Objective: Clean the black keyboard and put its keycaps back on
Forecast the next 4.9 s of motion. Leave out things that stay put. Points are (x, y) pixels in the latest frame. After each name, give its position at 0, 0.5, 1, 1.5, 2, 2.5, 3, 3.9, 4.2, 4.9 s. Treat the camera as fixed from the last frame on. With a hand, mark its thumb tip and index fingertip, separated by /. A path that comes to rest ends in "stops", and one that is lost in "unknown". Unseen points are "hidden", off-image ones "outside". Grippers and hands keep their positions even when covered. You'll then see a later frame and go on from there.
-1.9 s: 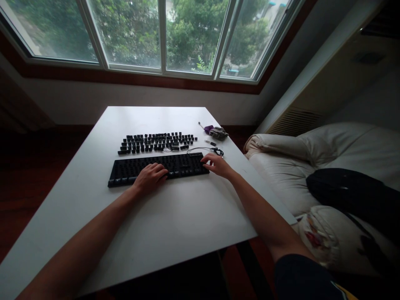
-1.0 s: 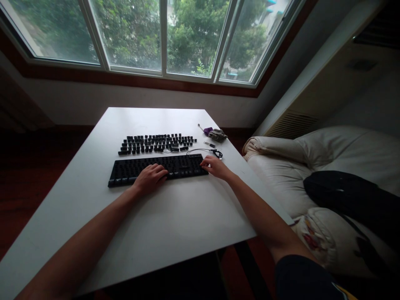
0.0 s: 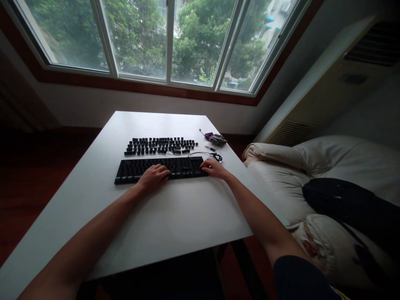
small black keycap: hidden hidden hidden hidden hidden hidden (189, 150) (192, 152) (200, 164) (199, 167)
right hand: (203, 169)/(201, 168) (203, 167)/(201, 167) (203, 167)/(201, 166) (203, 169)/(201, 167) (202, 170)/(201, 169) (201, 164)/(201, 165) (190, 152)/(189, 149) (193, 153)/(192, 151) (201, 166)/(200, 164) (201, 169)/(198, 168)

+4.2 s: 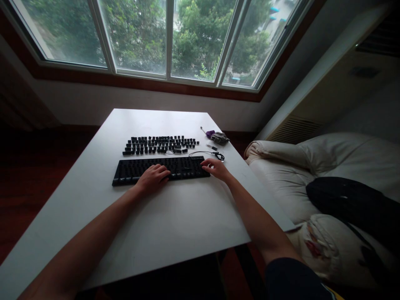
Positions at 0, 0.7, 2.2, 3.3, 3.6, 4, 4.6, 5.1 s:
small black keycap: hidden hidden (185, 151) (186, 150) (189, 150) (197, 163) stops
right hand: (203, 166)/(201, 164) (202, 170)/(200, 168) (197, 156)/(196, 156) (186, 151)/(186, 150) (190, 151)/(189, 149) (198, 164)/(196, 163) (198, 168)/(196, 168) (197, 168)/(195, 168)

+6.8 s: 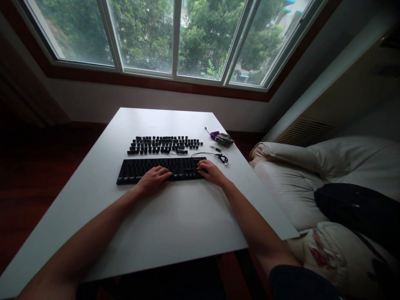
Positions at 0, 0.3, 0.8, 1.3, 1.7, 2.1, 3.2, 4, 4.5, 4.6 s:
small black keycap: (186, 152) (186, 152) (186, 152) (186, 152) (186, 150) (189, 158) (188, 170) stops
right hand: (199, 172)/(198, 172) (199, 172)/(198, 172) (198, 163)/(197, 163) (189, 154)/(188, 151) (187, 151)/(187, 150) (190, 158)/(189, 157) (189, 172)/(189, 171) (189, 170)/(189, 170) stops

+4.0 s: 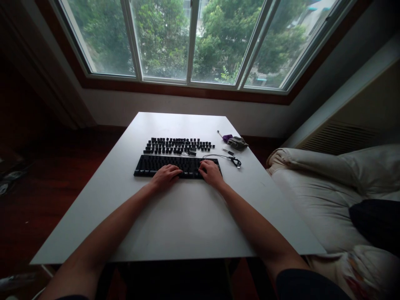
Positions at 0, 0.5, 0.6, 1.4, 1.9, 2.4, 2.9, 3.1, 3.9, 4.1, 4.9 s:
long black keycap: (192, 153) (192, 153) (192, 153) (192, 153) (192, 153) (192, 151) (195, 150) (195, 153) (188, 165) stops
left hand: (178, 176)/(184, 172) (177, 178)/(183, 172) (177, 177)/(183, 171) (179, 174)/(183, 170) (183, 174)/(184, 170) (183, 173)/(185, 170) (183, 172)/(185, 167) (179, 164)/(181, 162) (185, 165)/(186, 165) (184, 165)/(187, 165) (186, 169)/(190, 168)
right hand: (200, 169)/(200, 170) (199, 168)/(200, 169) (199, 168)/(200, 169) (199, 166)/(199, 167) (199, 155)/(198, 154) (194, 154)/(193, 152) (197, 151)/(196, 151) (198, 154)/(197, 153) (192, 167)/(192, 167) stops

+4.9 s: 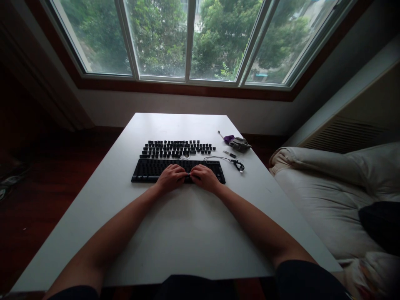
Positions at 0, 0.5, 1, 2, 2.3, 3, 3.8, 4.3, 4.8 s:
black keycap: hidden hidden hidden (179, 154) (177, 154) (180, 161) (180, 168) stops
left hand: (185, 178)/(189, 176) (187, 180)/(189, 177) (187, 178)/(187, 172) (160, 156)/(162, 156) (136, 152)/(139, 153) (140, 156)/(142, 155) stops
right hand: (191, 177)/(190, 178) (189, 181)/(189, 177) (189, 178)/(189, 175) (179, 155)/(180, 155) (178, 155)/(179, 155) (185, 163)/(181, 162) (182, 170)/(179, 170) stops

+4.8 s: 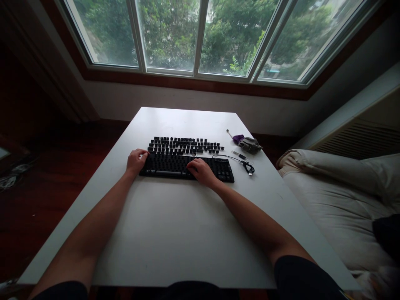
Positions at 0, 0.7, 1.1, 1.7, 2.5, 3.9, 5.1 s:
black keycap: hidden hidden hidden hidden (184, 150) (187, 163) (187, 171)
left hand: (146, 154)/(149, 154) (147, 154)/(149, 155) (147, 154)/(150, 154) (170, 158)/(171, 158) (183, 153)/(183, 152) (185, 172)/(185, 171) (185, 172)/(186, 171)
right hand: (189, 169)/(187, 169) (191, 172)/(186, 170) (191, 172)/(188, 170) (192, 173)/(189, 171) (188, 175)/(190, 174) (190, 179)/(187, 163) (192, 175)/(188, 174)

